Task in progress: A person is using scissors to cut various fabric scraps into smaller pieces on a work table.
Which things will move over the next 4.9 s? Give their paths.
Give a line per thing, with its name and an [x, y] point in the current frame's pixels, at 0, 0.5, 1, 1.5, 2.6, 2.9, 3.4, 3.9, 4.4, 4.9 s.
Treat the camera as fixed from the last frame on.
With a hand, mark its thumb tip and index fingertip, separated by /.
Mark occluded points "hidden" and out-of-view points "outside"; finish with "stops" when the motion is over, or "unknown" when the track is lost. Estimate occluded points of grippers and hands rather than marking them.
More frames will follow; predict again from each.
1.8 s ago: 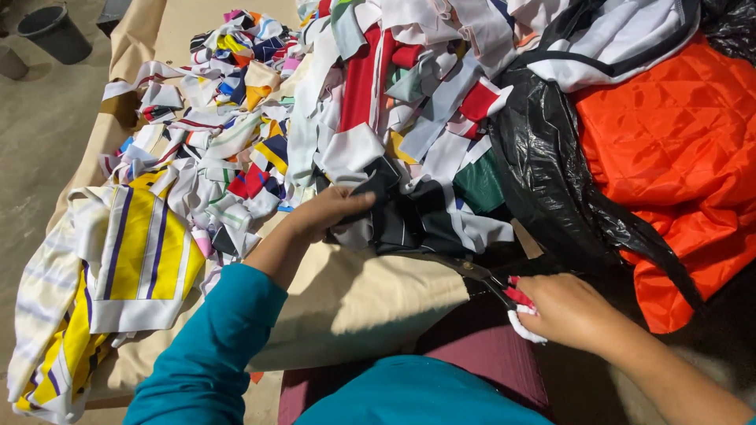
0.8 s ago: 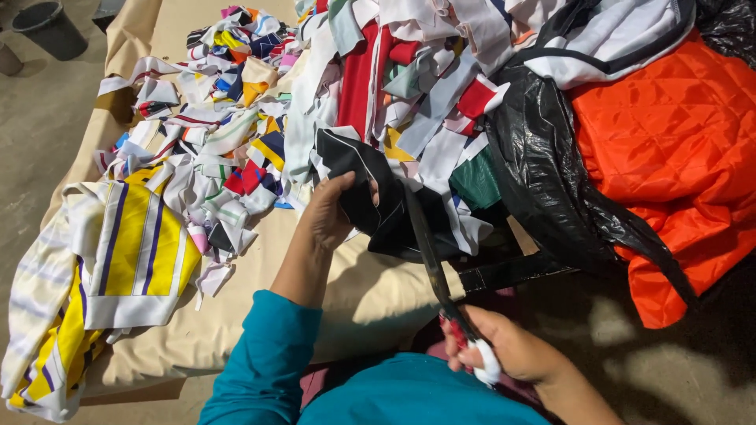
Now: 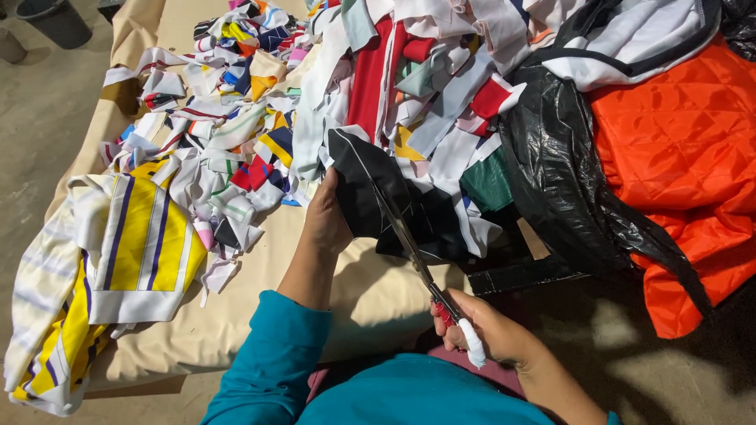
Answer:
large scissors with red and white wrapped handles: [419, 262] [417, 255] [417, 246] [418, 244] [412, 252] [413, 251] [413, 249] [411, 256] stops
left hand: [334, 170]/[368, 165] [354, 179]/[383, 175] [360, 187]/[381, 178] [358, 187]/[379, 181] [345, 171]/[356, 158] [347, 173]/[359, 162] [351, 177]/[363, 165] [351, 167]/[363, 168] [357, 173]/[374, 180] [342, 160]/[368, 165]
right hand: [437, 334]/[429, 315] [430, 314]/[426, 304] [423, 298]/[420, 289] [421, 295]/[423, 288] [416, 308]/[419, 299] [417, 302]/[419, 297] [417, 304]/[421, 298] [412, 307]/[417, 303] [415, 309]/[419, 299] [415, 313]/[420, 305]

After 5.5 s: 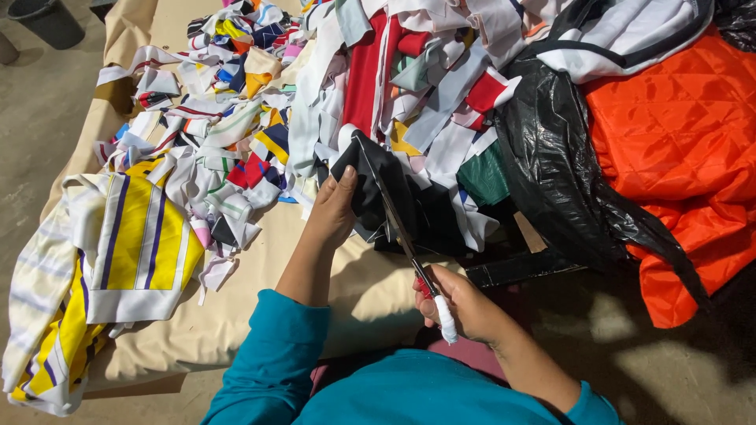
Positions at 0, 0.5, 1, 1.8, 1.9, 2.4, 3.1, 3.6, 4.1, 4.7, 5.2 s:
large scissors with red and white wrapped handles: [410, 250] [411, 251] [408, 255] [408, 251] [408, 251] [400, 216] [361, 180] [368, 177] [366, 178] [360, 172] [368, 173]
black pinstriped fabric with white edging: [385, 197] [386, 198] [381, 196] [384, 198] [384, 198] [381, 180] [356, 165] [359, 164] [358, 164] [354, 162] [362, 164]
left hand: [351, 168]/[370, 168] [349, 166]/[371, 171] [335, 158]/[355, 154] [347, 163]/[366, 162] [347, 163]/[366, 162] [350, 135]/[367, 131] [307, 95]/[319, 97] [316, 100]/[326, 93] [314, 100]/[325, 94] [311, 100]/[320, 95] [317, 96]/[331, 96]
right hand: [414, 303]/[415, 295] [413, 307]/[419, 299] [413, 307]/[413, 300] [408, 302]/[411, 295] [409, 304]/[413, 296] [395, 261]/[400, 256] [365, 220]/[372, 220] [370, 217]/[373, 214] [371, 217]/[375, 215] [361, 220]/[370, 210] [369, 218]/[376, 209]

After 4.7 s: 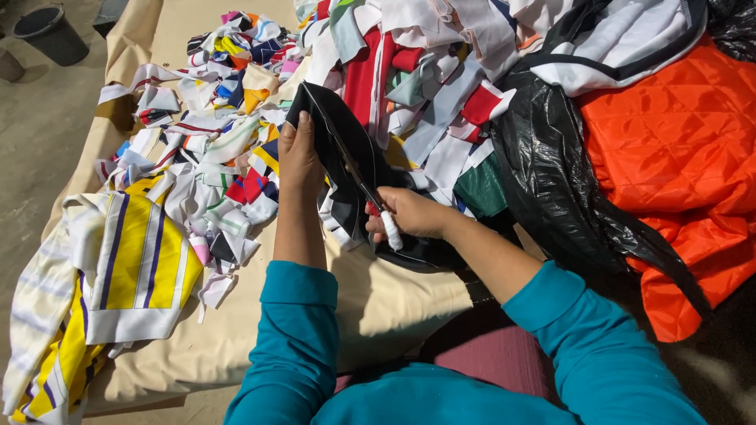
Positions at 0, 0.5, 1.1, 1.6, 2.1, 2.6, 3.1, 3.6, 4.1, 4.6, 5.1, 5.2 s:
large scissors with red and white wrapped handles: [359, 181] [368, 182] stops
black pinstriped fabric with white edging: [353, 171] [361, 173] [364, 175] [357, 173] [361, 174] [357, 176] [362, 180] stops
left hand: [309, 112]/[318, 106] [314, 107]/[329, 106] [326, 116]/[341, 119] [313, 114]/[323, 107] [320, 128]/[328, 121] [304, 119]/[315, 110] [318, 126]/[328, 121] [316, 122]/[326, 112] [317, 123]/[321, 110] [321, 121]/[324, 106] [311, 119]/[313, 103] [318, 120]/[319, 104]
right hand: [361, 229]/[370, 219] [370, 226]/[377, 217] [377, 225]/[385, 222] [375, 231]/[382, 225] stops

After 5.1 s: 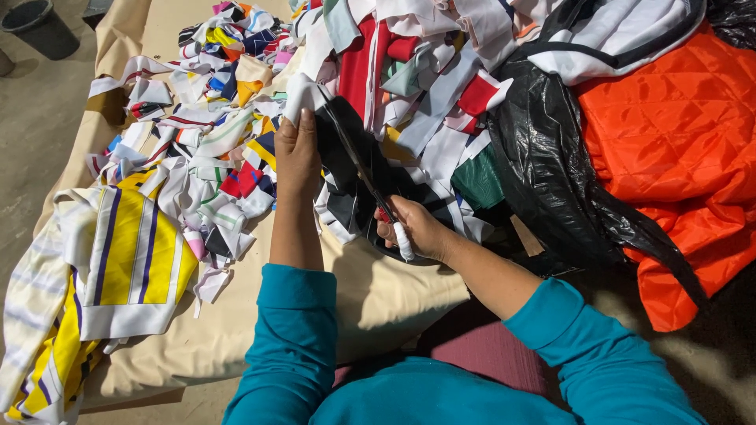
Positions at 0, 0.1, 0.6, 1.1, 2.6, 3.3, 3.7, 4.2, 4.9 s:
black pinstriped fabric with white edging: [358, 179] [359, 179] [359, 179] [360, 182] [363, 188] [366, 189] [366, 190] [368, 192] [371, 195]
left hand: [308, 112]/[309, 96] [314, 114]/[315, 98] [311, 115]/[314, 101] [307, 116]/[312, 101] [300, 120]/[308, 110] [316, 117]/[321, 106] [309, 119]/[319, 111] [319, 122]/[331, 121] [321, 120]/[336, 128]

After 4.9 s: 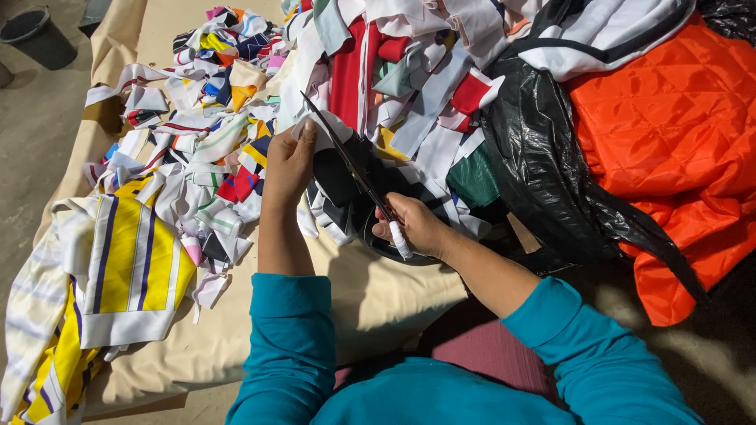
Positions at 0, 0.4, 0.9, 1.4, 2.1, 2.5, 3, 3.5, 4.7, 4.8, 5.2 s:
large scissors with red and white wrapped handles: [359, 181] [359, 180] [360, 178] [360, 177] [393, 143] [447, 112] [462, 146] [484, 154] [413, 232] [412, 230] [425, 236]
black pinstriped fabric with white edging: [360, 195] [360, 196] [361, 196] [361, 197] [401, 209] [401, 209] [401, 209] [401, 209] [323, 142] [326, 140] [368, 140]
small black and white fabric strip: hidden hidden hidden hidden [318, 150] [353, 176] [299, 152] hidden [334, 8] stops
left hand: [314, 122]/[330, 129] [314, 123]/[329, 133] [320, 128]/[332, 142] [319, 130]/[332, 147] [308, 122]/[325, 122] [359, 219]/[354, 189] [268, 131]/[274, 121] outside [264, 76]/[274, 76] [274, 71]/[284, 71] [348, 86]/[359, 76]
right hand: [370, 227]/[380, 217] [370, 227]/[380, 217] [369, 226]/[382, 215] [370, 225]/[381, 214] [383, 192]/[393, 188] [422, 153]/[429, 159] [438, 208]/[446, 199] [454, 219]/[461, 208] [442, 271]/[436, 248] [442, 268]/[435, 244] [396, 237]/[409, 191]

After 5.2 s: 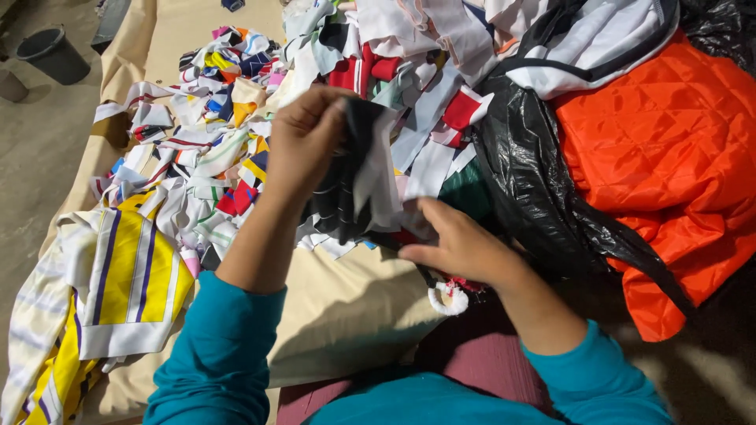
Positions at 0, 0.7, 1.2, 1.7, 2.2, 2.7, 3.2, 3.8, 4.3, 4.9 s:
large scissors with red and white wrapped handles: [425, 273] [425, 273] [425, 273] [425, 273] [425, 273] [425, 273] [425, 273] [415, 246] [433, 243] [344, 138]
black pinstriped fabric with white edging: [358, 169] [390, 192] [380, 183] [340, 169] [341, 184] [339, 160] [324, 148] [329, 163] [325, 148] [318, 139]
left hand: [345, 107]/[357, 97] [389, 237]/[406, 268] [294, 142]/[313, 145] [255, 114]/[252, 145] [274, 155]/[270, 130] [289, 130]/[315, 130] [330, 134]/[339, 141] [346, 160]/[357, 161] [303, 133]/[314, 123] [296, 123]/[315, 114]
right hand: [394, 252]/[407, 206] [480, 115]/[455, 134] [446, 168]/[432, 163] [439, 139]/[433, 136] [406, 148]/[397, 143] [400, 131]/[393, 122] [393, 124]/[391, 131] [447, 288]/[446, 259] [488, 270]/[472, 257] [386, 188]/[378, 182]

